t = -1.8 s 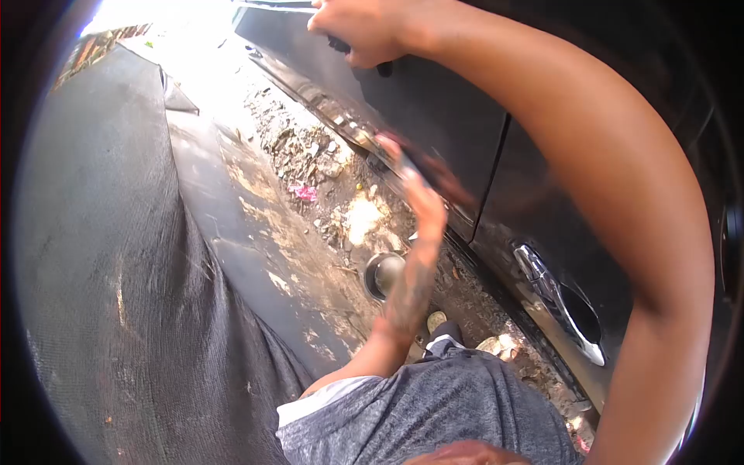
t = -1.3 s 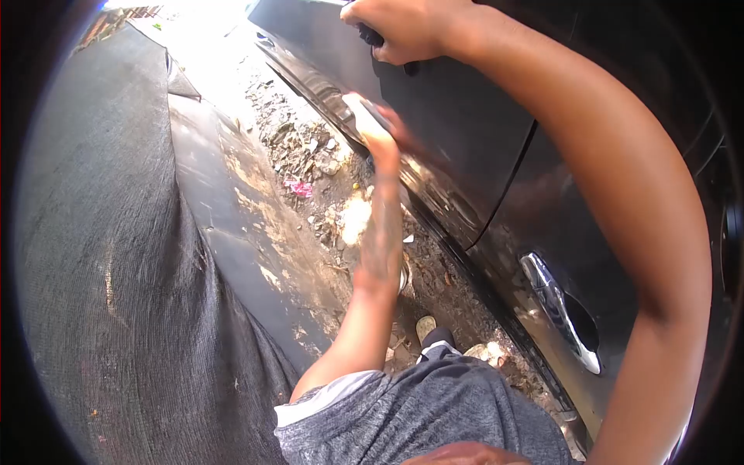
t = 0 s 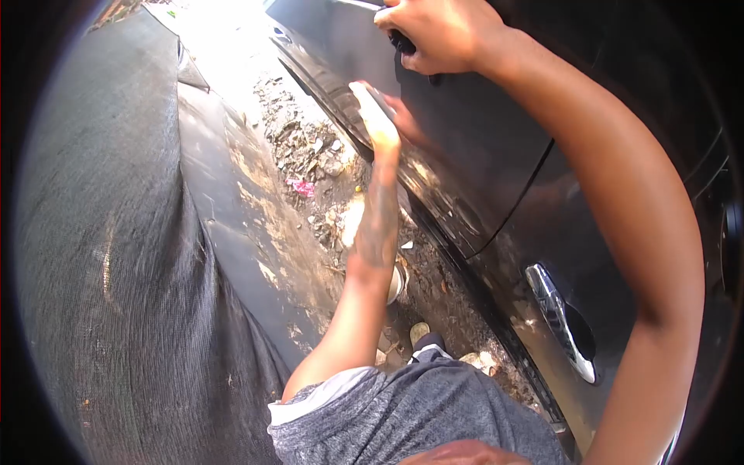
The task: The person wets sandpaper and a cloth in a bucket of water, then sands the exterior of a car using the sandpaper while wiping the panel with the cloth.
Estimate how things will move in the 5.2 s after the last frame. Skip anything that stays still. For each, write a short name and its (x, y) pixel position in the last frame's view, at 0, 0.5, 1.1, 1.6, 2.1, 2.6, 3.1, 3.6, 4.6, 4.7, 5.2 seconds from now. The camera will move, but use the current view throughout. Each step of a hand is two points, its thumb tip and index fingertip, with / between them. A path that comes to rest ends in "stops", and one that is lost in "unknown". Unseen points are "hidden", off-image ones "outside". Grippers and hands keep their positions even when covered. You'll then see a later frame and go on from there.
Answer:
blue-gray sandpaper: (380, 102) (456, 185) (408, 150) (427, 159) (407, 151) (421, 165) (390, 131) (425, 166) (466, 212) (429, 167) (474, 209)
left hand: (389, 119)/(365, 113) (445, 172)/(422, 139) (412, 162)/(397, 139) (419, 159)/(405, 137) (415, 160)/(391, 140) (418, 163)/(394, 138) (408, 142)/(383, 120) (415, 158)/(392, 129) (461, 208)/(446, 166) (445, 189)/(427, 151) (472, 207)/(455, 164)
right hand: (415, 55)/(412, 33) (416, 51)/(413, 34) (413, 54)/(397, 34) (406, 44)/(390, 29) (406, 43)/(388, 29) (399, 39)/(383, 26) (401, 41)/(384, 28) (410, 38)/(391, 26) (405, 40)/(390, 27) (397, 57)/(385, 41) (409, 41)/(393, 26)

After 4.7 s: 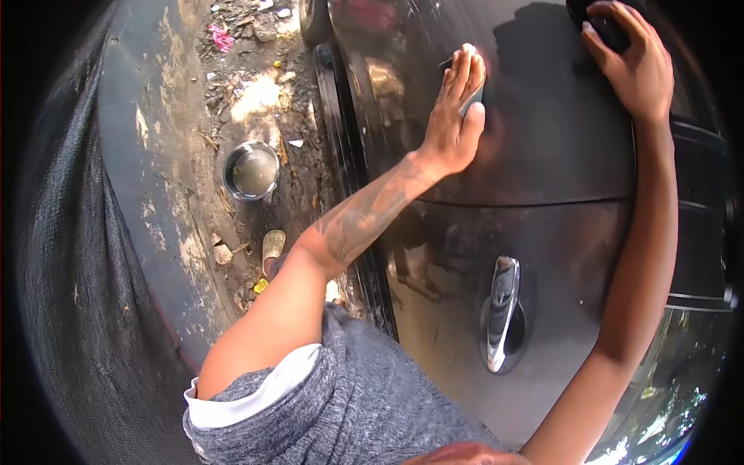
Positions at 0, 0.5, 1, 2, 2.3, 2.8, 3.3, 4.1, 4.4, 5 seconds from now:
blue-gray sandpaper: (473, 99) (496, 173) (285, 168) (285, 66) (307, 41) (314, 105) (213, 145) (198, 129) (210, 126) (423, 63)
dark cloth: (601, 23) (600, 20) (552, 32) (260, 92) (295, 70) (316, 48) (262, 104) (269, 164) (259, 147) outside
left hand: (472, 131)/(486, 85) (494, 170)/(512, 122) (263, 150)/(281, 149) (274, 63)/(283, 72) (292, 40)/(308, 37) (309, 42)/(310, 52) (270, 113)/(271, 120) (254, 153)/(258, 159) (258, 142)/(256, 155) unknown
right hand: (591, 29)/(599, 15) (596, 28)/(601, 12) (537, 49)/(549, 23) (294, 58)/(277, 62) (326, 46)/(308, 44) (324, 109)/(323, 105) (207, 144)/(211, 149) (194, 126)/(192, 128) (206, 126)/(208, 130) (407, 33)/(419, 58)

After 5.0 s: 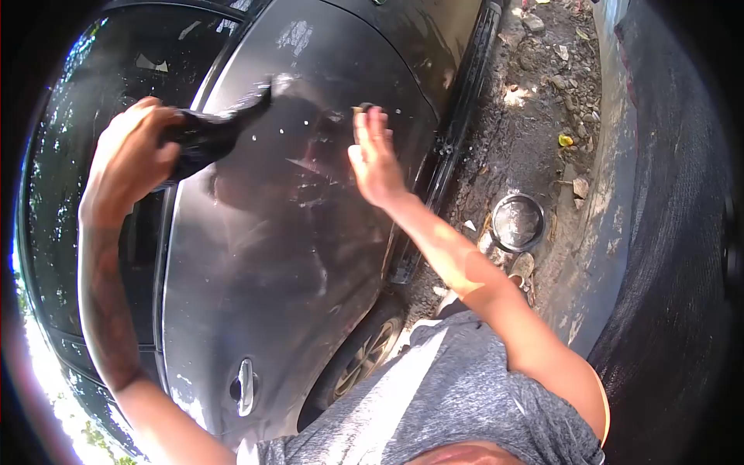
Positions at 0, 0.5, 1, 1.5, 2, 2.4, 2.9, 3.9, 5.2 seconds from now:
blue-gray sandpaper: (364, 114) (365, 91) (332, 125) (331, 95) (353, 75) (353, 62) (348, 70) (384, 46) (361, 103)
dark cloth: (207, 137) (240, 159) (227, 121) (234, 112) (236, 110) (235, 109) (236, 108) (234, 108) (220, 95)
left hand: (160, 150)/(178, 116) (216, 178)/(207, 158) (188, 132)/(205, 102) (194, 128)/(205, 99) (196, 126)/(210, 93) (194, 125)/(212, 90) (217, 123)/(218, 98) (218, 116)/(214, 99) (204, 106)/(220, 74)
right hand: (354, 152)/(364, 119) (348, 114)/(355, 95) (321, 149)/(329, 123) (339, 94)/(342, 68) (352, 70)/(367, 47) (349, 61)/(366, 43) (350, 58)/(367, 43) (364, 48)/(385, 40) (355, 105)/(370, 85)

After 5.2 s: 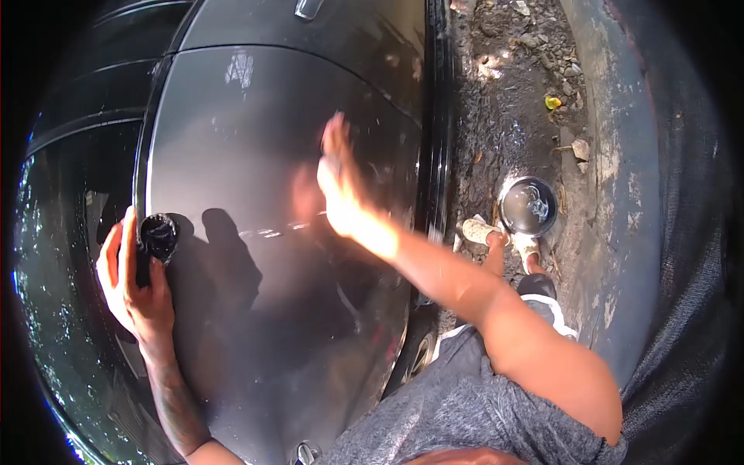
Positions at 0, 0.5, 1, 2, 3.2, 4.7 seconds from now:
blue-gray sandpaper: (330, 158) (331, 153) (349, 127) (319, 130) (354, 84) (366, 99)
dark cloth: (156, 238) (174, 105) (132, 313) (150, 276) (154, 273) (147, 274)
left hand: (146, 257)/(140, 218) (154, 106)/(155, 98) (133, 326)/(132, 315) (144, 296)/(141, 281) stops
right hand: (324, 165)/(333, 128) (321, 149)/(342, 112) (339, 134)/(347, 104) (309, 123)/(320, 87) (336, 90)/(351, 71) (350, 103)/(369, 84)

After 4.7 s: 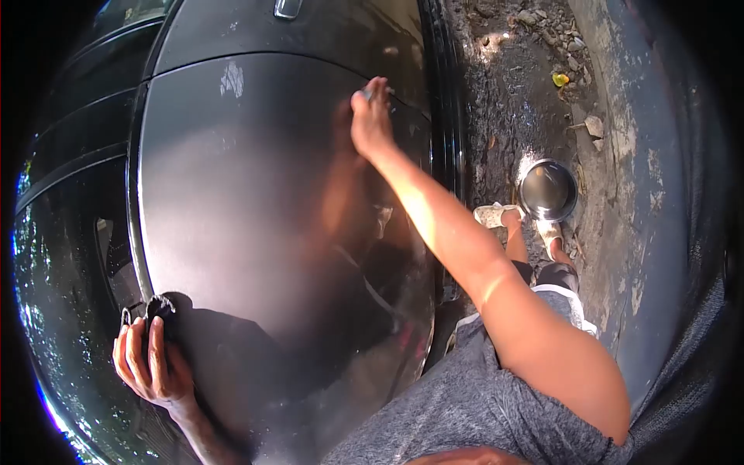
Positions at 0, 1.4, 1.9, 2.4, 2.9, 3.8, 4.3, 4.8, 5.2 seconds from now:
blue-gray sandpaper: (367, 95) (370, 122) (368, 125) (375, 120) (392, 105) (404, 132) (408, 129) (401, 129) (408, 132)
dark cloth: (156, 313) (166, 313) (167, 312) (168, 313) (168, 313) (169, 321) stops
right hand: (351, 102)/(368, 78) (371, 119)/(376, 98) (365, 126)/(366, 97) (371, 125)/(375, 100) (385, 106)/(395, 93) (400, 133)/(403, 113) (403, 133)/(406, 115) (402, 133)/(398, 116) (406, 134)/(400, 118)

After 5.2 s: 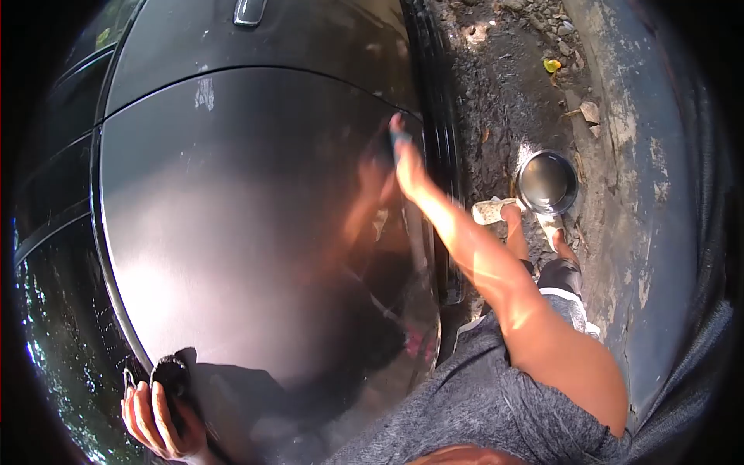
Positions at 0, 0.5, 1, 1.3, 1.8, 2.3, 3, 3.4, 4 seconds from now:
blue-gray sandpaper: (399, 137) (399, 152) (393, 155) (396, 152) (393, 163) (387, 149) (370, 198) (361, 240) (368, 149)
dark cloth: (167, 375) (169, 377) (168, 377) (168, 378) (169, 376) (143, 373) (148, 379) (113, 296) (179, 432)
left hand: (160, 397)/(146, 383) (162, 397)/(147, 384) (159, 398)/(145, 384) (161, 398)/(144, 383) (160, 397)/(146, 383) (152, 399)/(140, 376) (161, 379)/(153, 391) (111, 279)/(106, 297) (190, 435)/(189, 441)
right hand: (397, 140)/(389, 122) (399, 145)/(395, 125) (391, 150)/(387, 128) (398, 148)/(387, 129) (386, 169)/(384, 140) (379, 146)/(376, 135) (366, 205)/(367, 162) (363, 234)/(369, 204) (365, 167)/(368, 133)

